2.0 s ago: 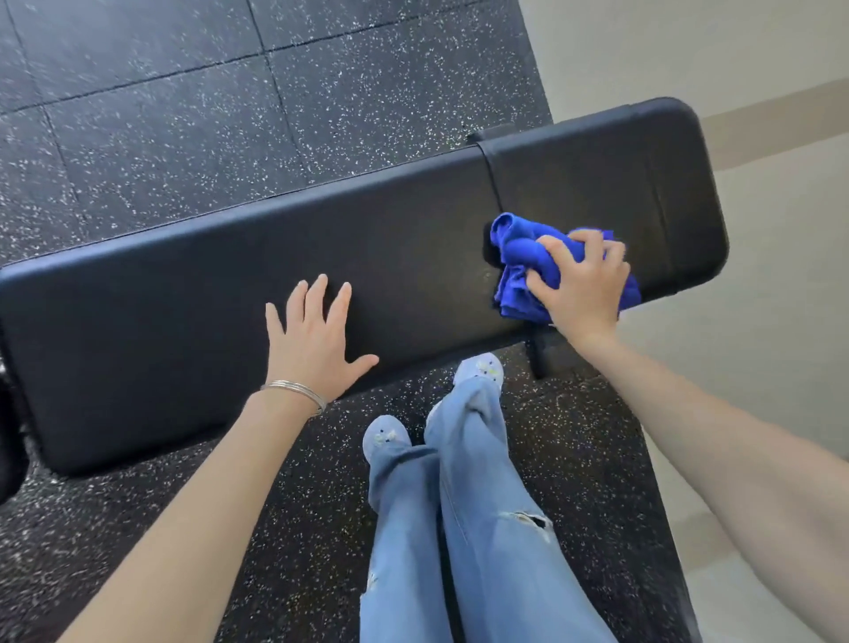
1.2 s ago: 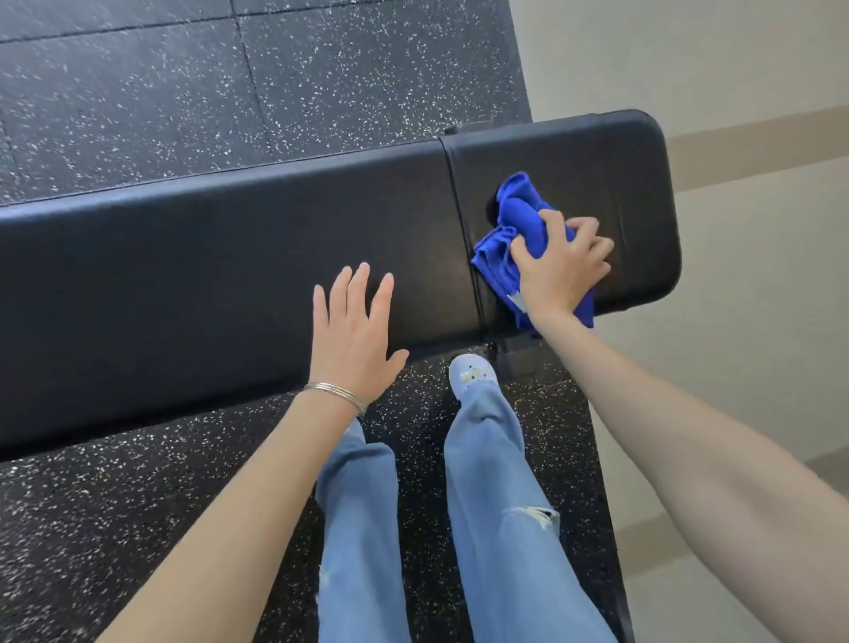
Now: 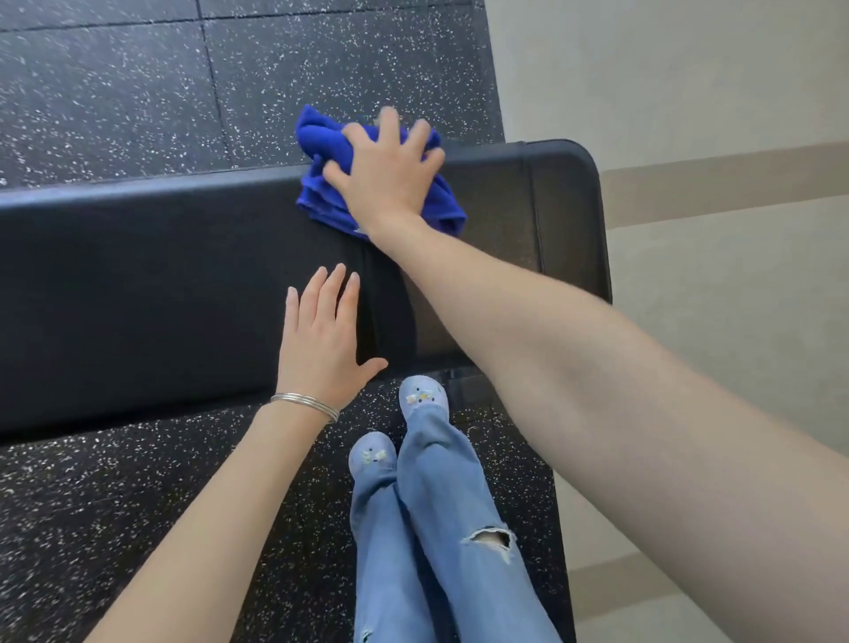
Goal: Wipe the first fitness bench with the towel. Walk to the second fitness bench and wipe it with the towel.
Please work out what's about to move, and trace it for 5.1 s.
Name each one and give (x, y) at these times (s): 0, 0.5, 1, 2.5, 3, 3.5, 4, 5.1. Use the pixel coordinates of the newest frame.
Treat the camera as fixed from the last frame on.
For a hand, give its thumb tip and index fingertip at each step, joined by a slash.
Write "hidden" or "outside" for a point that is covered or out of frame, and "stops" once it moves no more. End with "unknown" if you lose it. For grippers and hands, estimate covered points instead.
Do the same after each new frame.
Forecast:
blue towel: (361, 179) (486, 216) (473, 337) (557, 315) (778, 173) hidden hidden hidden
left hand: (380, 358)/(348, 272) (376, 376)/(350, 292) (392, 382)/(374, 302) (530, 358)/(492, 291) (610, 339)/(467, 20) unknown
right hand: (334, 165)/(355, 145) (476, 197)/(501, 179) (475, 340)/(476, 320) (557, 312)/(552, 290) (784, 170)/(755, 76) unknown

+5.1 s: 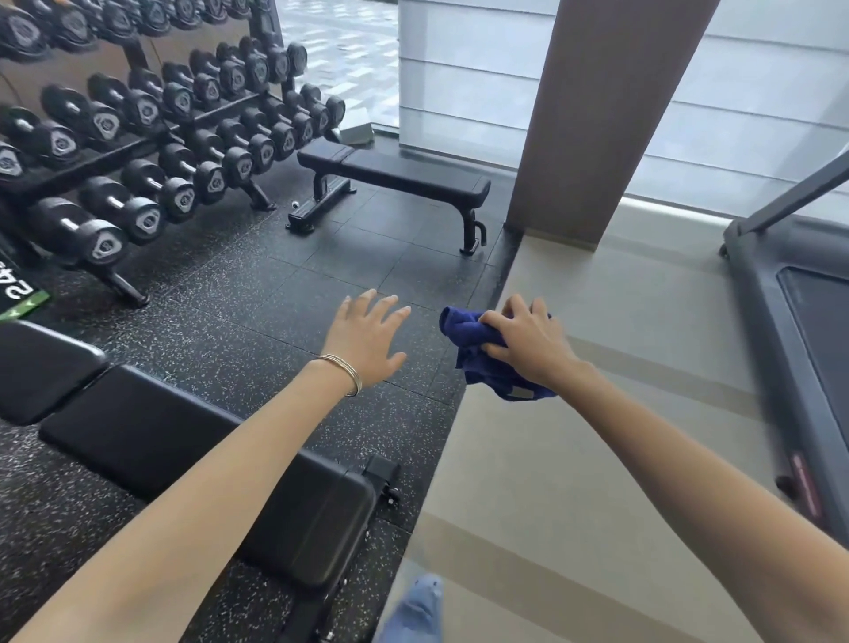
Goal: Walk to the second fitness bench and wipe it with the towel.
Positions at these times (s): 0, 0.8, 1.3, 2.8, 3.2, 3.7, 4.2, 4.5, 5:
blue towel: (483, 354) (472, 234) (489, 182) (469, 130) (464, 132) (453, 141) (450, 181) (453, 173) (466, 183)
left hand: (407, 349)/(407, 298) (414, 238)/(412, 208) (442, 183)/(439, 161) (440, 131)/(440, 118) (444, 132)/(445, 122) (437, 141)/(441, 133) (438, 175)/(441, 164) (437, 175)/(439, 164) (445, 178)/(448, 168)
right hand: (481, 339)/(484, 321) (469, 221)/(469, 212) (486, 173)/(484, 165) (468, 126)/(470, 126) (463, 128)/(465, 129) (453, 137)/(457, 139) (441, 184)/(447, 181) (446, 172)/(451, 172) (461, 184)/(465, 182)

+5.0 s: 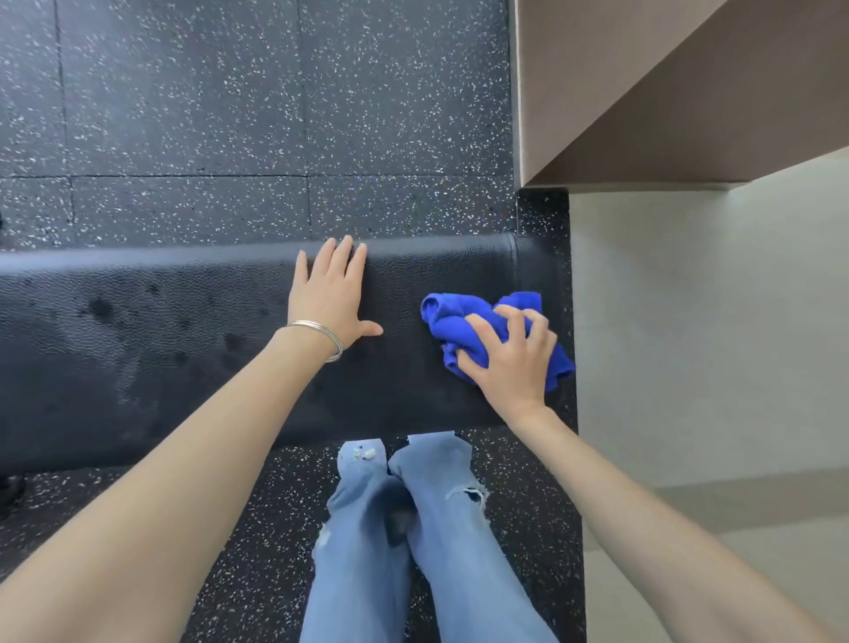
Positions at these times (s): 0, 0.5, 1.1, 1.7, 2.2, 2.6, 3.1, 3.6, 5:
blue towel: (488, 334) (509, 262) (518, 277) (367, 370) (444, 365) (287, 337) (287, 307) (287, 376) (164, 257)
left hand: (382, 324)/(357, 236) (380, 332)/(359, 241) (392, 400)/(385, 326) (257, 445)/(249, 370) (183, 450)/(173, 379) (161, 451)/(142, 380) (168, 408)/(144, 336) (162, 390)/(136, 317) (64, 434)/(54, 362)
right hand: (465, 346)/(476, 324) (491, 272)/(506, 252) (501, 274)/(520, 257) (346, 362)/(376, 348) (430, 366)/(462, 350) (261, 339)/(295, 314) (282, 330)/(278, 295) (273, 408)/(271, 376) (143, 261)/(160, 226)

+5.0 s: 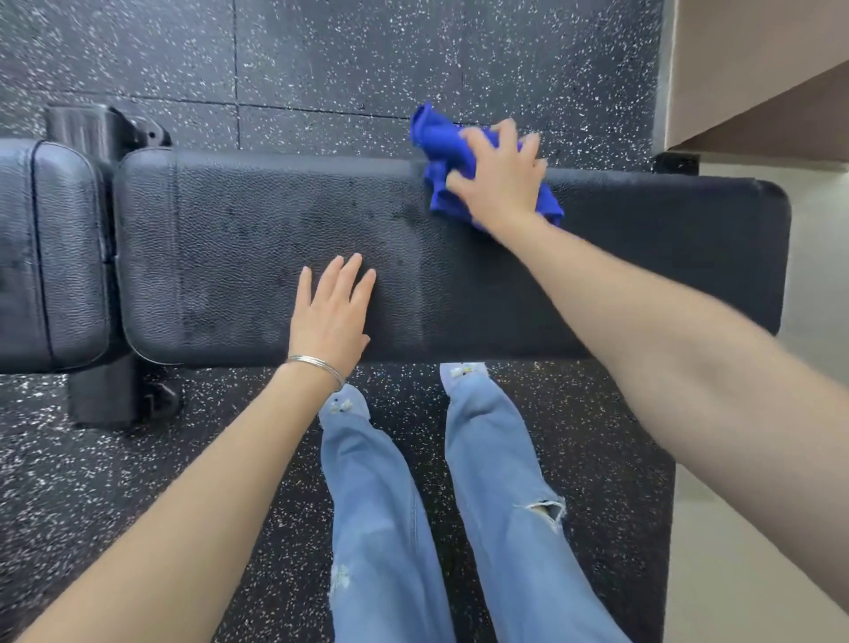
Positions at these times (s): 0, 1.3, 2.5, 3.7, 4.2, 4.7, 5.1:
blue towel: (467, 172) (457, 165) (368, 280) (297, 211) (345, 253) (286, 172) (145, 243)
left hand: (364, 331)/(366, 262) (363, 301)/(343, 236) (262, 326)/(241, 260) (202, 304)/(171, 233) (200, 302)/(167, 223) (176, 301)/(159, 227) (51, 312)/(36, 222)
right hand: (454, 174)/(465, 143) (421, 160)/(442, 135) (352, 298)/(362, 260) (290, 209)/(280, 177) (347, 275)/(327, 244) (266, 156)/(291, 136) (128, 272)/(135, 235)

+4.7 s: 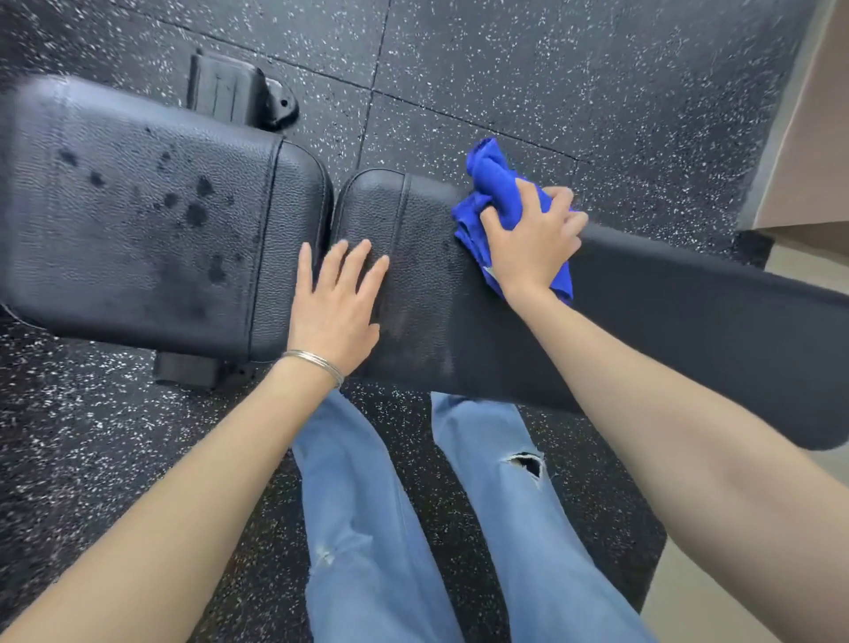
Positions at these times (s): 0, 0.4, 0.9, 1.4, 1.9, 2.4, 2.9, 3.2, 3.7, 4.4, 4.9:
blue towel: (501, 219) (358, 260) (403, 166) (381, 341) (522, 389) (432, 311) (240, 315) (222, 230) (229, 314) (260, 177) (180, 155)
left hand: (375, 321)/(379, 249) (254, 307)/(262, 219) (278, 310)/(268, 216) (308, 331)/(295, 246) (324, 359)/(324, 277) (273, 375)/(262, 297) (138, 326)/(104, 232) (127, 320)/(100, 223) (130, 323)/(108, 226) (127, 320)/(103, 225) (99, 314)/(88, 224)
right hand: (493, 202)/(514, 185) (335, 283)/(349, 249) (387, 146)/(410, 124) (363, 364)/(370, 330) (512, 398)/(530, 370) (412, 304)/(438, 283) (215, 355)/(216, 317) (198, 238)/(196, 199) (203, 339)/(216, 303) (238, 176)/(264, 140) (153, 150)/(168, 109)

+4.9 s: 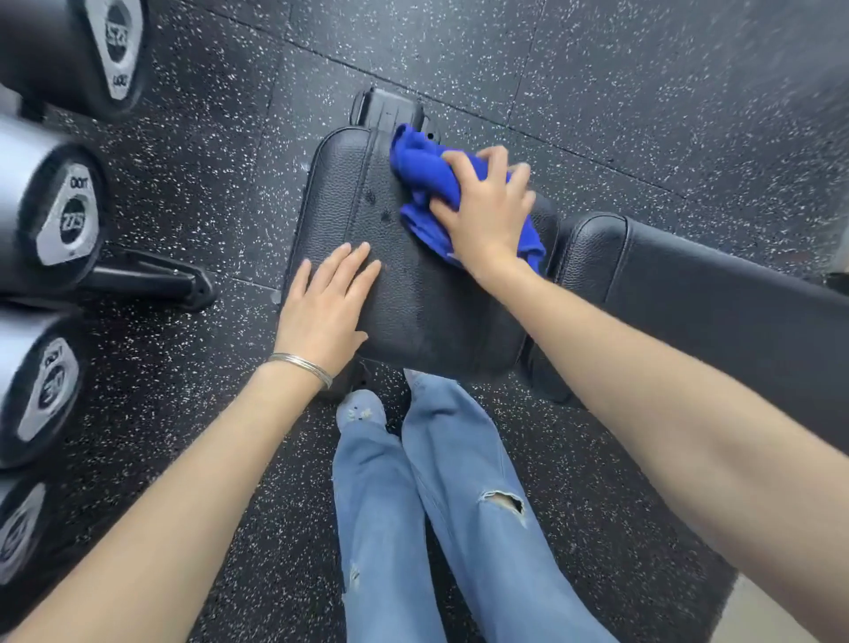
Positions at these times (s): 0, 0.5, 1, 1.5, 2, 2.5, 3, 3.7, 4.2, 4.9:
blue towel: (451, 199) (376, 276) (361, 142) (330, 319) (353, 320) (474, 350) (529, 197) (445, 170) (488, 243) (373, 169)
left hand: (361, 332)/(370, 254) (324, 328)/(311, 260) (287, 339)/(273, 280) (240, 365)/(235, 326) (248, 343)/(235, 290) (340, 316)/(313, 253) (356, 285)/(329, 206) (341, 303)/(314, 216) (326, 324)/(304, 240) (295, 352)/(270, 271)
right hand: (434, 194)/(448, 160) (355, 303)/(362, 263) (336, 133)/(354, 99) (326, 357)/(310, 320) (342, 347)/(336, 312) (447, 373)/(457, 343) (523, 189)/(544, 167) (425, 171)/(434, 129) (466, 241)/(493, 215) (346, 167)/(370, 132)

